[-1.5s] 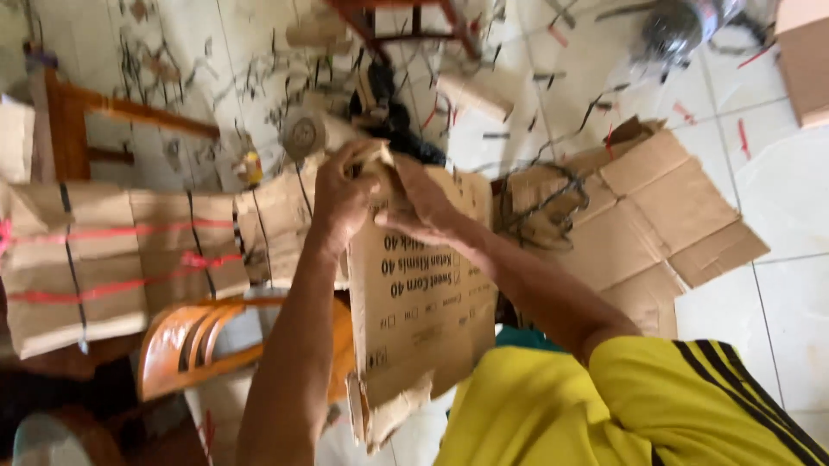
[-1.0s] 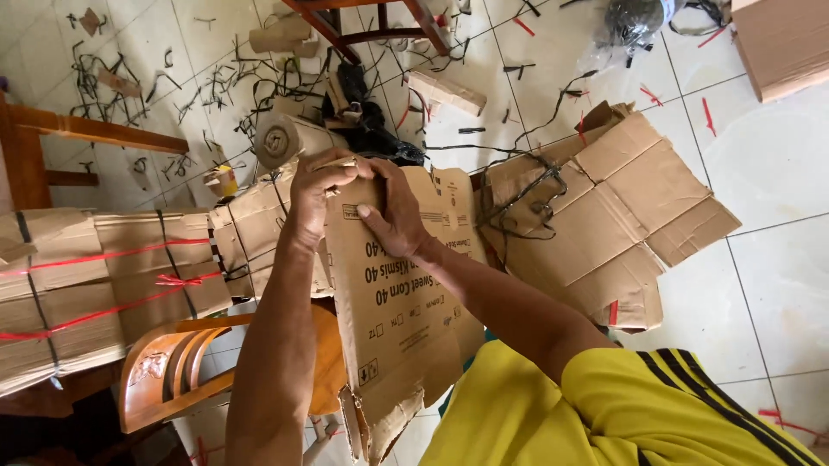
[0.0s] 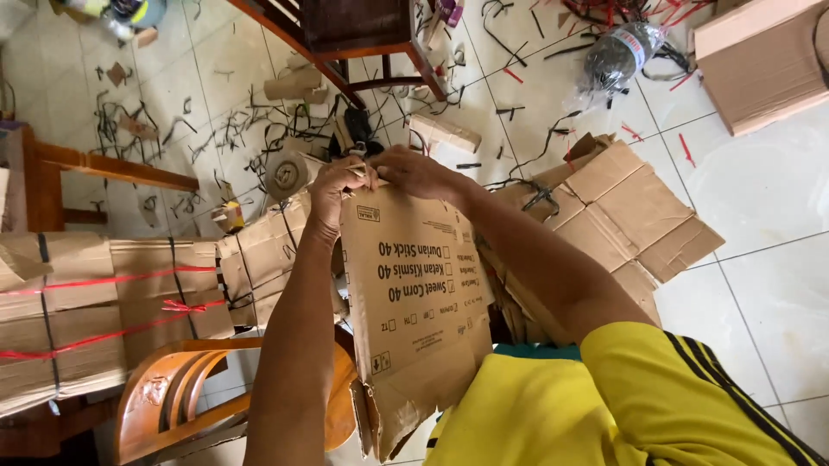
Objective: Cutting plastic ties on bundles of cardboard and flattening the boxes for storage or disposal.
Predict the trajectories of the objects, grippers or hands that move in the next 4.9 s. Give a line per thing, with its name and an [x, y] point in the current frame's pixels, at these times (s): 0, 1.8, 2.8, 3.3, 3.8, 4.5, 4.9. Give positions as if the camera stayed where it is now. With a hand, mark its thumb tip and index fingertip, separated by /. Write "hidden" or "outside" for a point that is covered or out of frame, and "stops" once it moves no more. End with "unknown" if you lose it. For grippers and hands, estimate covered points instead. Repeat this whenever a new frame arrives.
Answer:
long black plastic tie: [534, 201] [496, 289] [380, 391] [379, 274] [443, 231] [450, 298] [446, 337]
left hand: [363, 180]/[366, 183] [378, 377]/[387, 374] outside [324, 444]/[332, 394] [432, 407]/[438, 396] [442, 392]/[434, 401] [437, 393]/[430, 402]
right hand: [376, 167]/[367, 168] [454, 359]/[448, 356] [570, 249]/[577, 257] [416, 153]/[423, 143] [463, 288]/[450, 260] [455, 345]/[452, 344] [473, 416]/[475, 413]

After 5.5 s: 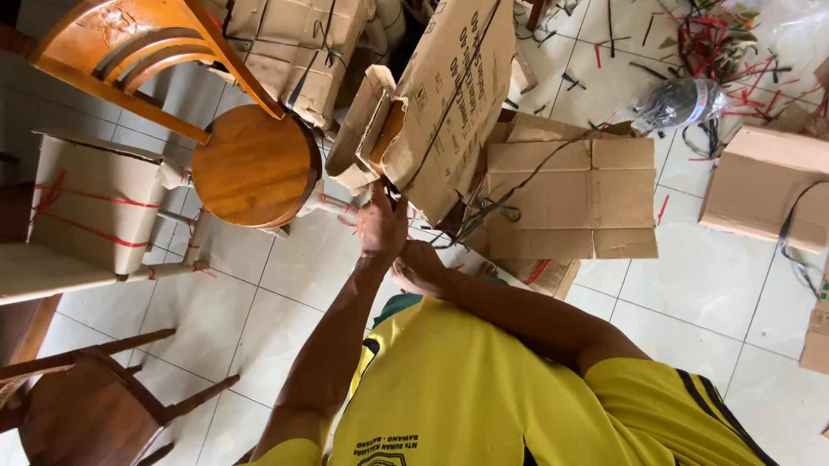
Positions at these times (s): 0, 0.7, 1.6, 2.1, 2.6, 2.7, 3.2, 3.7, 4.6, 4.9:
folded cardboard box with Sweet Corn print: [447, 93] [447, 93] [456, 107] [440, 113] stops
long black plastic tie: [412, 181] [418, 179] [422, 177] [409, 187] [393, 200] [391, 201] [398, 204] [402, 197] [401, 204] [393, 208]
left hand: [407, 199]/[388, 184] [397, 206]/[391, 203] [398, 208]/[396, 208] [393, 202]/[391, 215] [389, 194]/[395, 204] [389, 194]/[395, 202] [392, 193]/[396, 203] [394, 193]/[398, 205] stops
right hand: [396, 257]/[398, 263] [463, 165]/[480, 145] outside [405, 254]/[397, 240] [409, 259]/[400, 266] [417, 261]/[409, 270] [430, 295]/[430, 298] [442, 286]/[446, 271] [396, 250]/[396, 249] [369, 297]/[363, 295]

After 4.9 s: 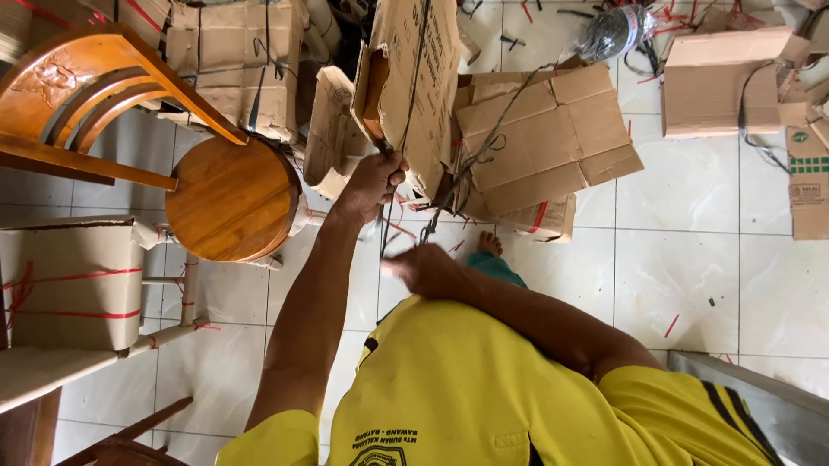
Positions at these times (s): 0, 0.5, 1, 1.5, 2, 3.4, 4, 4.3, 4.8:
long black plastic tie: [396, 175] [396, 171] [400, 175] [395, 166] [391, 171] [395, 145] [395, 152] [394, 158] [396, 172]
left hand: [396, 153]/[401, 169] [392, 150]/[392, 169] [391, 152]/[392, 171] [392, 152]/[392, 169] [389, 154]/[392, 170] [374, 151]/[377, 153] [380, 160]/[374, 164] [384, 161]/[383, 162] [383, 173]/[384, 179]
right hand: [397, 270]/[390, 271] [430, 196]/[424, 170] [493, 156]/[500, 192] [407, 197]/[399, 193] [399, 263]/[388, 262] [384, 165]/[382, 172] [390, 171]/[389, 177] [393, 179]/[394, 187] [403, 187]/[405, 195]

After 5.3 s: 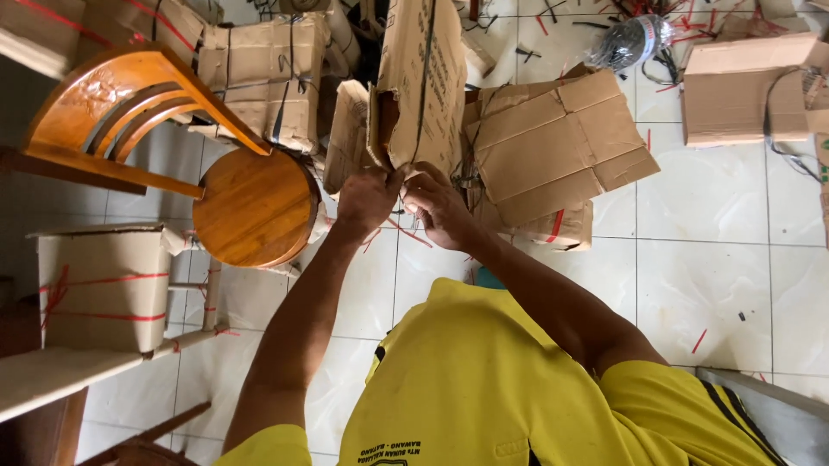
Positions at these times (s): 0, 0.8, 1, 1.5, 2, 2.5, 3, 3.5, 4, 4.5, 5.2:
folded cardboard box with Sweet Corn print: [422, 84] [422, 84] [422, 84] [422, 84] [422, 84] [406, 87] [404, 93] [414, 91] [416, 83] [418, 109] [418, 109]
long black plastic tie: [407, 172] [395, 191] [400, 196] [394, 206] [393, 200] [397, 203] [398, 206] [404, 212] [406, 212] [401, 210] [398, 209]
left hand: [408, 172]/[384, 191] [382, 196]/[393, 208] [391, 219]/[400, 228] [384, 220]/[394, 217] [381, 204]/[386, 223] [392, 213]/[390, 232] [393, 210]/[398, 232] [403, 214]/[406, 235] [404, 215]/[407, 238] [397, 216]/[403, 239] [395, 218]/[402, 233]
right hand: [401, 202]/[410, 209] [404, 214]/[408, 226] [400, 210]/[406, 222] [402, 237]/[397, 237] [423, 193]/[432, 172] [389, 158]/[391, 118] [383, 156]/[388, 100] [384, 188]/[379, 125] [381, 181]/[379, 133] [417, 203]/[410, 204] [409, 212]/[398, 217]

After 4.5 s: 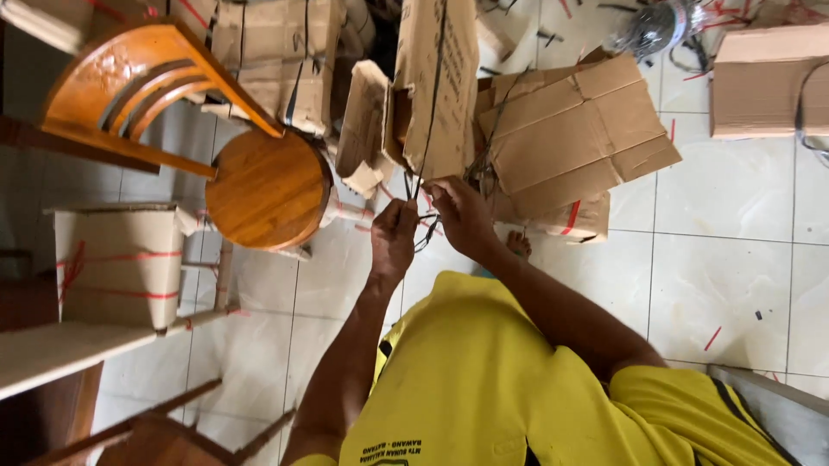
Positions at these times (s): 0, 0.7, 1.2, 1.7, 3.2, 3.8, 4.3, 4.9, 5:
long black plastic tie: [416, 194] [413, 192] [412, 199] [413, 200] [415, 196] [418, 181] [419, 182] [422, 178] [420, 175]
left hand: [412, 200]/[418, 224] [409, 202]/[417, 218] [408, 198]/[415, 215] [407, 208]/[411, 220] [409, 209]/[414, 213] [364, 190]/[364, 214] [345, 134]/[338, 153] [331, 154]/[331, 170] [353, 163]/[354, 172]
right hand: [433, 188]/[425, 188] [425, 196]/[412, 201] [425, 240]/[409, 232] [436, 233]/[422, 230] [419, 199]/[417, 208] [461, 165]/[454, 167] [428, 190]/[458, 209] [440, 177]/[468, 183] [441, 166]/[468, 168]

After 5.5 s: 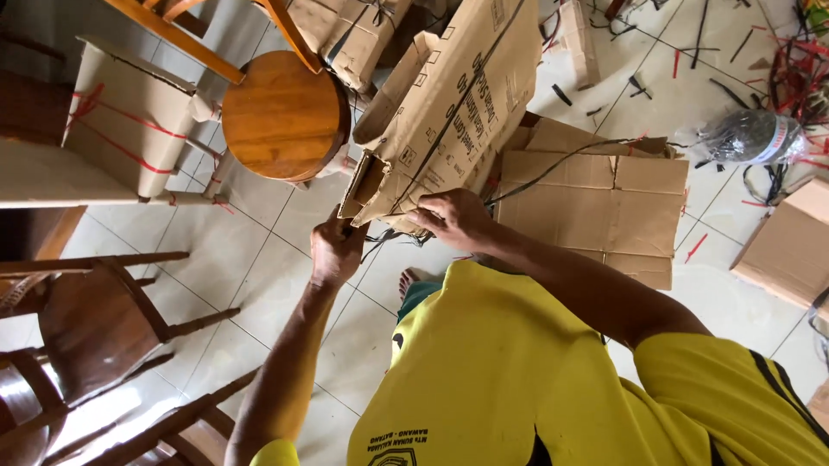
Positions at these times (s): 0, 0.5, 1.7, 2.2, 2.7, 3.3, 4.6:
long black plastic tie: [392, 216] [385, 227] [370, 235] [375, 243] [366, 246] [375, 217] [406, 218]
left hand: [368, 221]/[359, 235] [367, 232]/[375, 242] [369, 254]/[380, 272] [366, 257]/[383, 267] [351, 265]/[378, 260] [313, 201]/[319, 225] [422, 221]/[435, 236]
right hand: [413, 209]/[431, 224] [426, 253]/[417, 254] [381, 243]/[375, 233] [386, 246]/[387, 246] [366, 288]/[378, 266] [443, 238]/[425, 247] [500, 279]/[497, 286]

